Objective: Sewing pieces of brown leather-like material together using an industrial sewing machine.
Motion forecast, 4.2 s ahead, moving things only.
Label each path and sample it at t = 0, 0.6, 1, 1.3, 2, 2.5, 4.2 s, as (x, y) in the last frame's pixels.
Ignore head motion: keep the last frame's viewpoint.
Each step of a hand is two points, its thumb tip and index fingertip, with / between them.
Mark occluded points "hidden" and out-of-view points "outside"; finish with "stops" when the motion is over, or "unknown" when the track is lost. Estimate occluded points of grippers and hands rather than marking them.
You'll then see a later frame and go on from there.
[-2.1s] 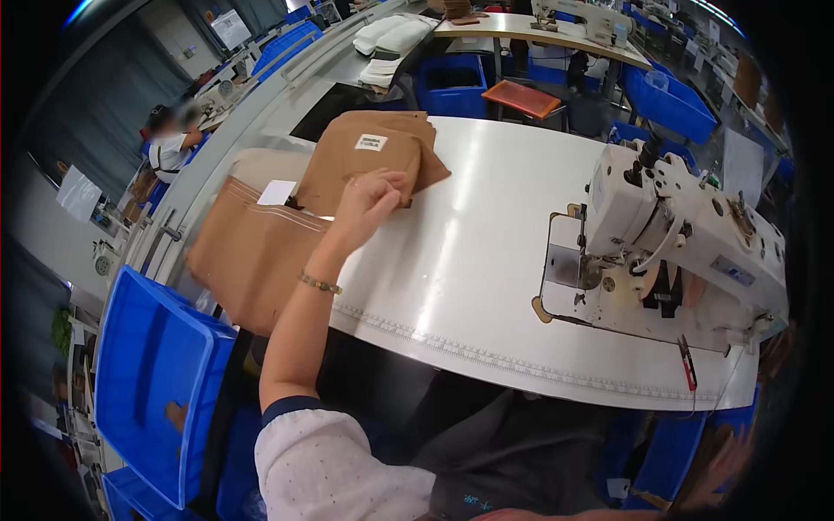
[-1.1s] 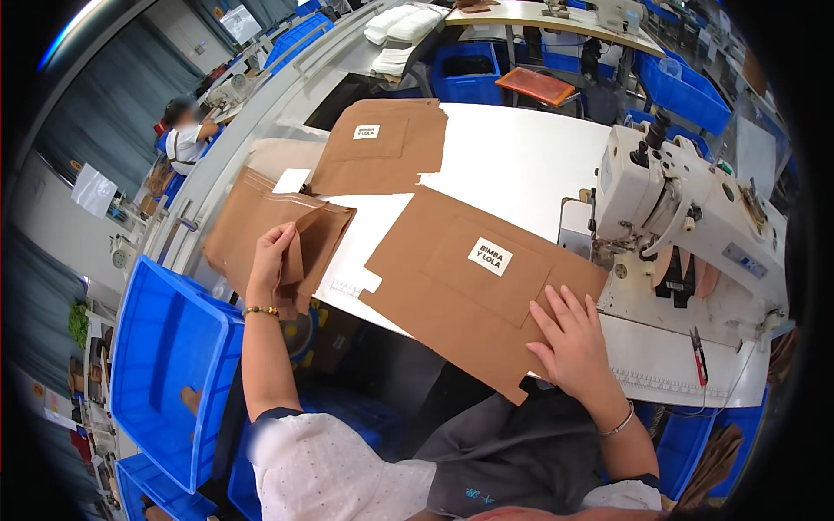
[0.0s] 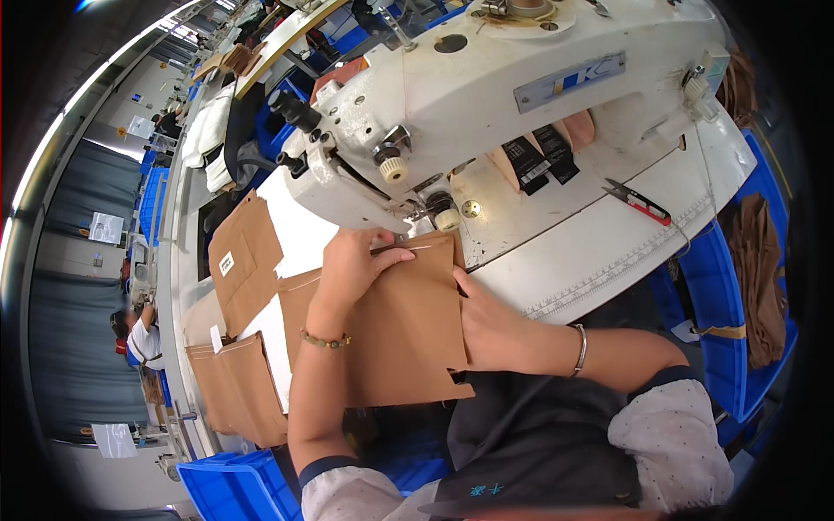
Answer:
left hand: (409, 251)/(383, 242) (410, 279)/(392, 280) (427, 276)/(416, 260) (426, 270)/(424, 264) (425, 271)/(419, 276) (418, 278)/(416, 280) (429, 281)/(425, 282)
right hand: (434, 348)/(415, 326) (454, 283)/(471, 274) (438, 267)/(436, 270) (442, 272)/(441, 275) (446, 275)/(448, 282) (447, 272)/(441, 279) (446, 298)/(454, 298)

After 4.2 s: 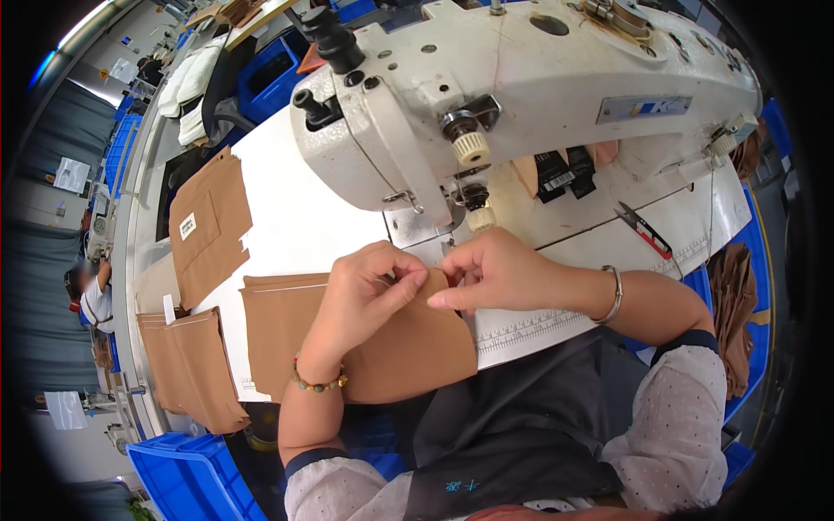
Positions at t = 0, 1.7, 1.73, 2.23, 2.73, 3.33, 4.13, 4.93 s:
brown panel with white stitched edge: (367, 336) (343, 340) (347, 338) (360, 322) (361, 321) (365, 318) stops
left hand: (421, 278)/(416, 278) (399, 230)/(398, 229) (406, 230)/(405, 229) (426, 232)/(423, 230) (423, 224)/(420, 224) (429, 209)/(422, 190) (392, 238)/(372, 238) (389, 242)/(370, 218)
right hand: (440, 299)/(445, 299) (439, 358)/(451, 357) (453, 342)/(464, 338) (465, 269)/(464, 262) (469, 261)/(463, 252) (468, 251)/(480, 249) (477, 300)/(460, 290) (474, 312)/(482, 300)

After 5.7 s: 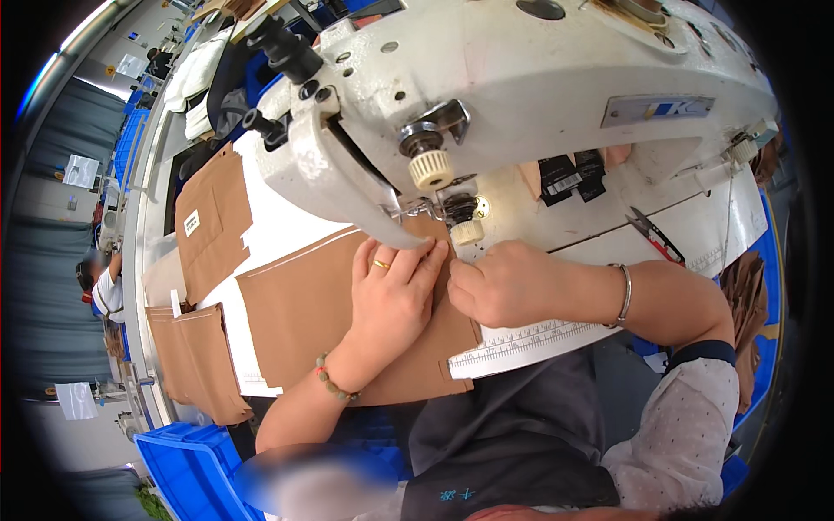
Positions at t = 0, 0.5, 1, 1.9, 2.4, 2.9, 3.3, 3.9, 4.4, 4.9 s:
black care labels: hidden hidden hidden (550, 191) (459, 289) (453, 295) (457, 302) (437, 260) (435, 258) (430, 259)
black care label: hidden hidden hidden hidden hidden (585, 159) (547, 219) hidden hidden hidden
left hand: (422, 276)/(443, 246) (276, 293)/(253, 278) (249, 303)/(241, 302) (470, 282)/(472, 279) (463, 279)/(460, 286) (457, 285)/(461, 284) (460, 291)/(468, 290) (421, 275)/(407, 240) (417, 270)/(411, 258) (420, 269)/(417, 257)
right hand: (467, 294)/(477, 288) (472, 306)/(477, 299) (469, 321)/(461, 307) (565, 240)/(562, 233) (556, 210)/(558, 205) (603, 178)/(597, 171) (547, 274)/(546, 263) (454, 275)/(450, 265) (477, 255)/(475, 240) (473, 260)/(474, 249)

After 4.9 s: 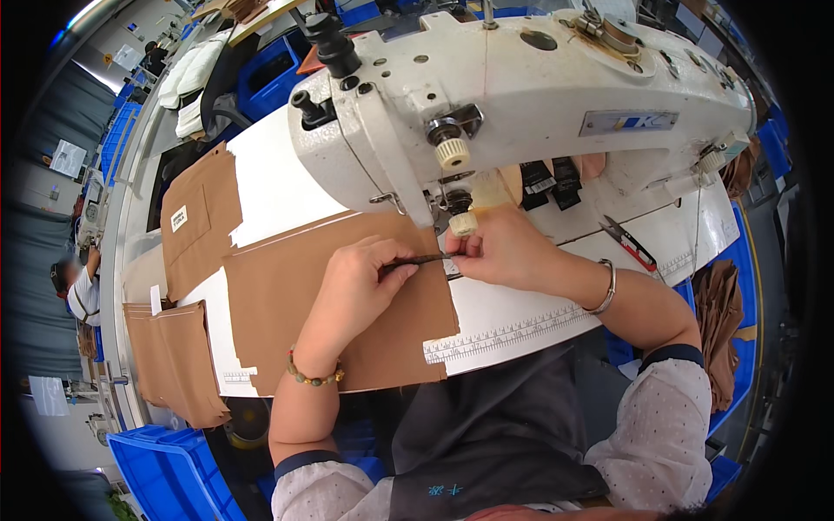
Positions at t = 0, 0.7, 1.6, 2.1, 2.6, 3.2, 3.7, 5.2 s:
brown panel with logo pocket: hidden hidden hidden (384, 343) (384, 343) (384, 343) (384, 343) (301, 342)
brown panel with white stitched edge: (339, 305) (339, 305) (334, 297) (303, 284) (297, 273) (295, 273) (293, 275) (344, 267)
black care labels: (418, 260) (417, 260) (456, 394) (430, 290) (415, 260) (417, 262) (412, 262) hidden
left hand: (408, 270)/(406, 259) (410, 269)/(406, 260) (458, 395)/(453, 393) (428, 284)/(425, 283) (414, 247)/(402, 244) (409, 248)/(398, 248) (411, 249)/(400, 247) (417, 295)/(420, 278)
right hand: (459, 263)/(460, 252) (459, 262)/(457, 251) (450, 318)/(443, 311) (445, 254)/(452, 252) (466, 237)/(480, 234) (465, 244)/(476, 240) (457, 272)/(454, 271) (459, 279)/(460, 277)

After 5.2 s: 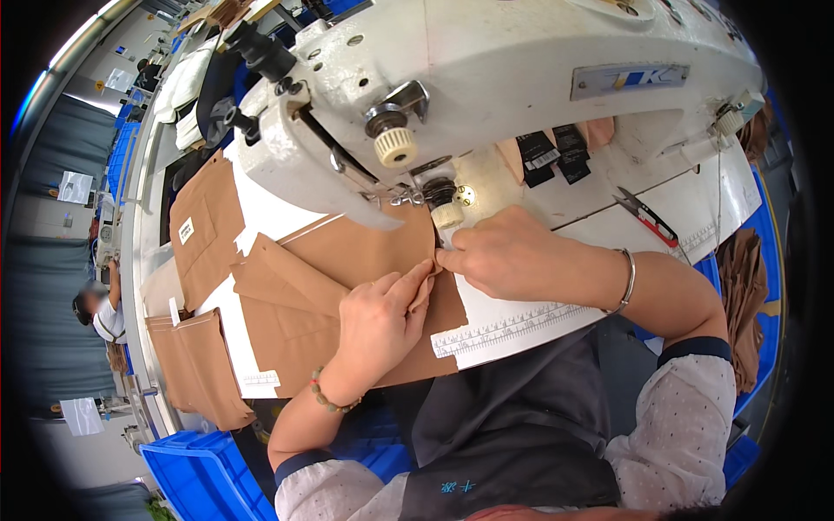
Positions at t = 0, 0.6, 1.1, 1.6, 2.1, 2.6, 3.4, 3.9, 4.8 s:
brown panel with logo pocket: (313, 341) (313, 339) (313, 342) (311, 341) (299, 301) (295, 303) (286, 282) (280, 267) (372, 350)
brown panel with white stitched edge: (339, 267) (337, 262) (339, 261) (332, 259) (316, 229) (329, 238) (305, 222) (286, 210) (321, 254)
left hand: (423, 286)/(425, 268) (429, 287)/(436, 266) (420, 301)/(444, 266) (424, 301)/(444, 262) (418, 248)/(420, 222) (416, 280)/(430, 262) (393, 254)/(423, 238) (388, 225)/(405, 209) (335, 301)/(318, 286)
right hand: (465, 266)/(467, 264) (467, 246)/(461, 242) (468, 263)/(445, 255) (467, 259)/(447, 252) (471, 233)/(479, 232) (469, 249)/(469, 247) (466, 241)/(464, 238) (461, 230)/(459, 225) (437, 322)/(411, 290)

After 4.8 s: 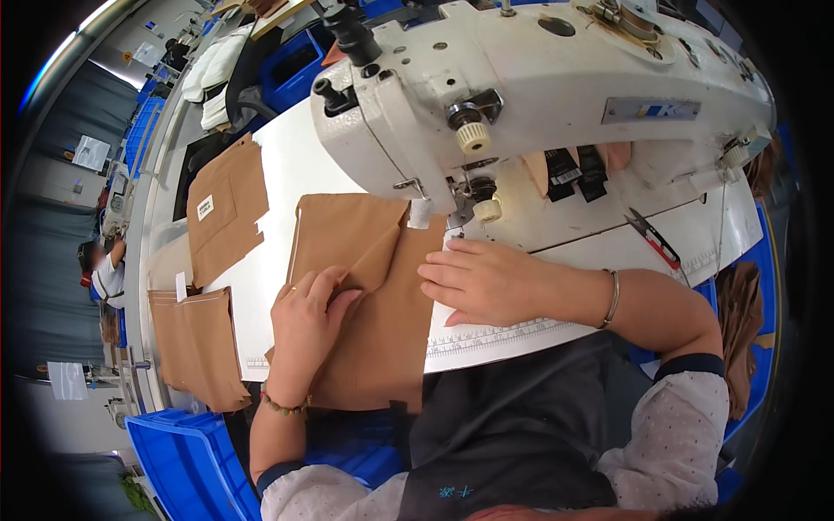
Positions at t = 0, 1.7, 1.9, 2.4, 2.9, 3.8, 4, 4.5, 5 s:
brown panel with logo pocket: (380, 345) (393, 399) (393, 399) (393, 396) (386, 405) hidden hidden hidden hidden
brown panel with white stitched edge: (345, 244) (394, 306) (393, 306) (394, 306) (392, 303) (388, 294) (386, 301) (393, 318) (399, 314)
left hand: (354, 292)/(339, 274) (448, 241)/(434, 236) (444, 242)/(429, 237) (440, 241)/(427, 240) (433, 227)/(424, 230) (486, 392)/(467, 323) (457, 394)/(456, 373) (453, 416)/(470, 408) (466, 420)/(482, 407)
right hand: (451, 321)/(430, 287) (480, 299)/(468, 280) (480, 297)/(467, 276) (478, 295)/(468, 276) (474, 277)/(468, 264) (482, 355)/(472, 336) (471, 399)/(475, 390) (482, 412)/(478, 412) (489, 421)/(485, 427)

